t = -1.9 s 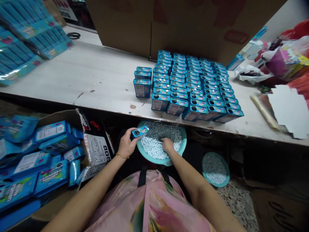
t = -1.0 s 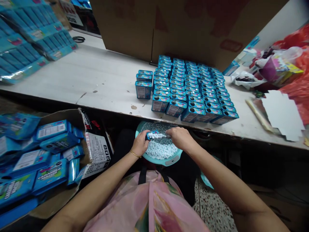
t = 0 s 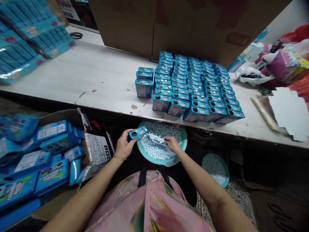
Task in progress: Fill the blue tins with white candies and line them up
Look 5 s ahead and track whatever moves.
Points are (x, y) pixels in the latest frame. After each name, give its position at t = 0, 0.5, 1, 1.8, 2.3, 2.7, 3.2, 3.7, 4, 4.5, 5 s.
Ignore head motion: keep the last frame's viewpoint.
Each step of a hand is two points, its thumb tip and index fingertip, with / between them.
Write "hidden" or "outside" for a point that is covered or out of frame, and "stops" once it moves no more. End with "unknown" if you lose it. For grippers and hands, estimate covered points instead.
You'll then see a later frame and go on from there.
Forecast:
metal scoop: (157, 139) (161, 138) (170, 133) (172, 147) (167, 148) (168, 147) (170, 142) (156, 138) (167, 133) (162, 137) (164, 142)
blue candy tin: (138, 133) (152, 136) (146, 133) (143, 95) stops
blue candy tin: (60, 143) (60, 143) (60, 143) (60, 143) (60, 143) (55, 145) (123, 173) (133, 141) (146, 134) (153, 137) (140, 131)
left hand: (137, 138)/(134, 131) (148, 142)/(151, 133) (141, 139)/(142, 130) (84, 119)/(81, 113) (58, 155)/(57, 143) (35, 148)/(50, 140) (119, 180)/(126, 165) (133, 148)/(131, 139) (146, 139)/(144, 132) (150, 142)/(153, 134) (140, 137)/(137, 130)
right hand: (167, 141)/(163, 140) (176, 139)/(170, 140) (187, 138)/(179, 134) (181, 153)/(178, 149) (174, 152)/(173, 149) (175, 150)/(173, 149) (178, 144)/(175, 143) (164, 141)/(160, 139) (177, 138)/(172, 135) (172, 137)/(168, 139) (172, 143)/(169, 143)

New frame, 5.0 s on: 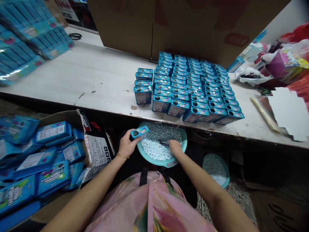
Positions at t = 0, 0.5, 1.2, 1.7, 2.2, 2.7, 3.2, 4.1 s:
metal scoop: (165, 142) (161, 137) (161, 138) (158, 140) (164, 137) (161, 138) (165, 144) (158, 140)
blue candy tin: (140, 132) (137, 133) (150, 136) (138, 133) (146, 134) (151, 138) (143, 136) (151, 138)
left hand: (141, 138)/(137, 131) (138, 137)/(134, 130) (148, 141)/(149, 133) (138, 138)/(134, 131) (144, 139)/(144, 131) (148, 142)/(150, 135) (141, 142)/(140, 134) (147, 143)/(150, 135)
right hand: (172, 144)/(169, 143) (172, 141)/(166, 139) (175, 139)/(170, 140) (160, 143)/(157, 142) (175, 139)/(168, 137) (174, 140)/(169, 140) (172, 145)/(168, 144) (173, 141)/(170, 142)

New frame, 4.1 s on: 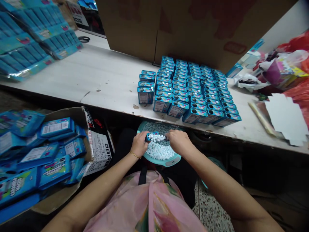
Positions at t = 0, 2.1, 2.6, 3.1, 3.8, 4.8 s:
metal scoop: (158, 138) hidden (161, 152) (161, 153) (168, 146) (156, 136)
blue candy tin: (145, 95) (151, 63) (152, 68) stops
blue candy tin: (151, 137) (149, 71) (150, 75) stops
blue candy tin: (55, 171) (55, 171) (55, 171) (55, 171) (47, 168) (131, 144)
row of three blue tins: (147, 78) (153, 57) (154, 61) stops
left hand: (147, 142)/(151, 134) (147, 78)/(142, 67) (55, 121)/(44, 117) (56, 190)/(60, 169) (41, 173)/(37, 159) (131, 150)/(130, 139)

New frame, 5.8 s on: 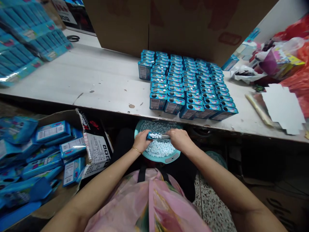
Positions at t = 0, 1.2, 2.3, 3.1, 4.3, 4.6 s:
metal scoop: (162, 137) (155, 137) hidden (161, 134) (152, 137) (161, 133)
blue candy tin: (152, 136) (137, 129) (144, 133) (146, 133) (136, 130) (143, 131)
left hand: (152, 140)/(152, 133) (139, 134)/(135, 128) (143, 137)/(142, 130) (146, 137)/(145, 130) (138, 134)/(133, 128) (144, 136)/(141, 129)
right hand: (173, 137)/(168, 138) (163, 139)/(160, 138) unknown

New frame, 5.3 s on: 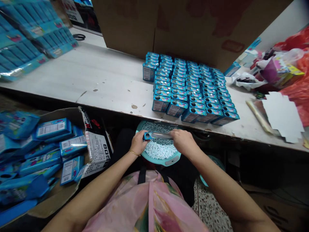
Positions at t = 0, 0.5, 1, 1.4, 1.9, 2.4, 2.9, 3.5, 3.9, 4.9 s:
metal scoop: (162, 136) (156, 140) (162, 136) (157, 138) (165, 141) (172, 143) (167, 145) (163, 149) (158, 146) (166, 144)
blue candy tin: (149, 137) (142, 134) (146, 134) (150, 137) (143, 140) (124, 110) (139, 90) stops
blue candy tin: (74, 146) (74, 146) (74, 146) (74, 146) (74, 146) (74, 146) (74, 146) (86, 153) (99, 161) (126, 164)
left hand: (149, 140)/(148, 133) (142, 138)/(140, 131) (145, 139)/(144, 131) (149, 142)/(150, 135) (145, 147)/(149, 141) (128, 115)/(122, 107) (110, 105)/(101, 95) unknown
right hand: (176, 138)/(171, 137) (159, 143)/(156, 141) (173, 140)/(168, 138) (168, 140)/(165, 142) unknown

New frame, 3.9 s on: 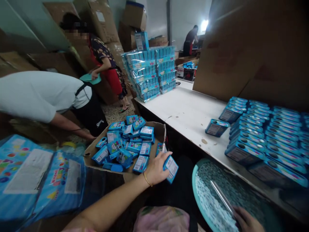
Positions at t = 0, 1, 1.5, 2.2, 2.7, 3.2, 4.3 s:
metal scoop: (223, 198) (236, 206) (229, 202) (244, 190) (239, 191) (226, 192) hidden
blue candy tin: (169, 168) (182, 187) (184, 186) (214, 174) (219, 182) (204, 164) (219, 178)
left hand: (166, 170)/(170, 152) (185, 178)/(186, 170) (174, 190)/(191, 192) (213, 179)/(214, 170) (216, 185)/(222, 178) (204, 170)/(203, 161) (213, 181)/(220, 175)
right hand: (234, 211)/(230, 209) (253, 219)/(246, 216) (246, 214)/(238, 209) (266, 210)/(253, 200) (262, 206)/(253, 201) (233, 201)/(228, 193) unknown

